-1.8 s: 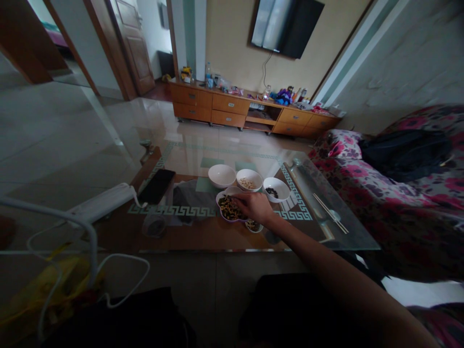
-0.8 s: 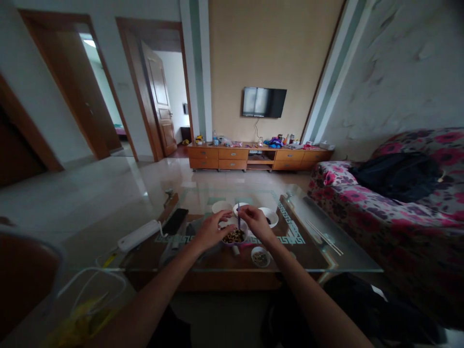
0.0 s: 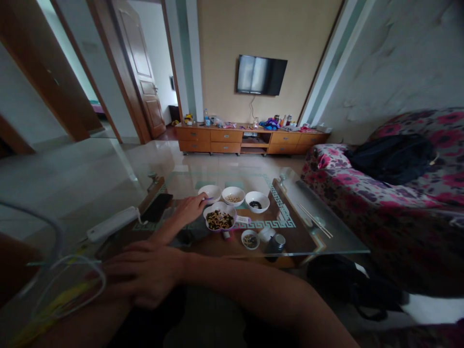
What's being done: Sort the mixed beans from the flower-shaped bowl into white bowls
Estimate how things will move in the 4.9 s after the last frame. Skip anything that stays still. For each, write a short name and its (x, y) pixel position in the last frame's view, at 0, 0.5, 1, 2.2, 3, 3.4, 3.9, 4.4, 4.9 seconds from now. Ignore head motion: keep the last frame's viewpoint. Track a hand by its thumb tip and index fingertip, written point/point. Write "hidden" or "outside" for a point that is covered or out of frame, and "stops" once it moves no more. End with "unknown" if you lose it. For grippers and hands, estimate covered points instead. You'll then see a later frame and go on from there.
purple tweezers: (208, 198) (207, 206) (208, 210) (232, 194) (233, 193) hidden hidden hidden hidden
white bowl with black beans: (257, 202) (257, 202) (257, 202) (257, 202) (257, 202) (255, 201) (256, 201) (254, 201) (247, 201)
white bowl with yellow beans: (233, 196) (233, 196) (233, 196) (233, 196) (233, 196) (233, 196) (236, 193) (238, 185) (238, 185)
left hand: (206, 202)/(207, 200) (205, 208)/(208, 206) (208, 210)/(209, 210) (233, 194)/(234, 193) (229, 197)/(230, 196) (214, 202)/(213, 202) (229, 199)/(228, 198) (228, 194)/(227, 193) (224, 195)/(225, 197)
right hand: (130, 300)/(106, 290) (87, 347)/(64, 310) (95, 329)/(68, 313) (143, 313)/(130, 281) (236, 200)/(233, 195) (256, 204)/(261, 195) (253, 207)/(260, 196) (251, 207)/(259, 195) (244, 207)/(253, 195)

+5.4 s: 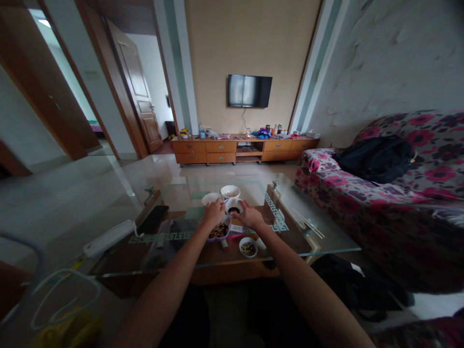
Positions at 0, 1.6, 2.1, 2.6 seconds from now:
left hand: (223, 205)/(224, 205) (205, 223)/(205, 224) stops
right hand: (231, 213)/(239, 201) (228, 229)/(229, 231) stops

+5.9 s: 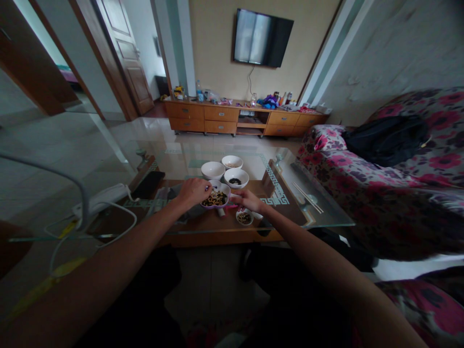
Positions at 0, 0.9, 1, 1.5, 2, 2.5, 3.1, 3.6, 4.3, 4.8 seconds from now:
purple tweezers: (209, 188) (217, 176) (212, 177) (204, 183) (205, 185) (209, 185) (207, 180) (211, 186) stops
left hand: (210, 187)/(209, 189) (220, 175)/(219, 176) (215, 175)/(214, 175) (207, 184)/(207, 184) (209, 186)/(208, 186) (210, 187)/(210, 188) (211, 181)/(210, 181) (214, 188)/(214, 188) (217, 189)/(217, 191) (217, 189)/(217, 190)

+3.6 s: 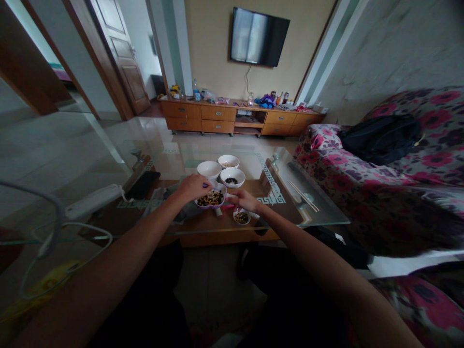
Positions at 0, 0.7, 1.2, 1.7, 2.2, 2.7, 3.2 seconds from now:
purple tweezers: (207, 186) (209, 187) (209, 186) (209, 187) (210, 181) (226, 173) (229, 166)
left hand: (210, 188)/(210, 188) (213, 189)/(213, 191) (213, 189)/(213, 190) (212, 189)/(212, 191) (214, 181)/(212, 182) (226, 177)/(229, 175) (201, 179)/(202, 183)
right hand: (224, 200)/(227, 202) (225, 199)/(227, 203) (225, 199)/(227, 203) (224, 199)/(227, 203) (224, 198)/(227, 203) (230, 173)/(223, 173) (228, 165)/(226, 170)

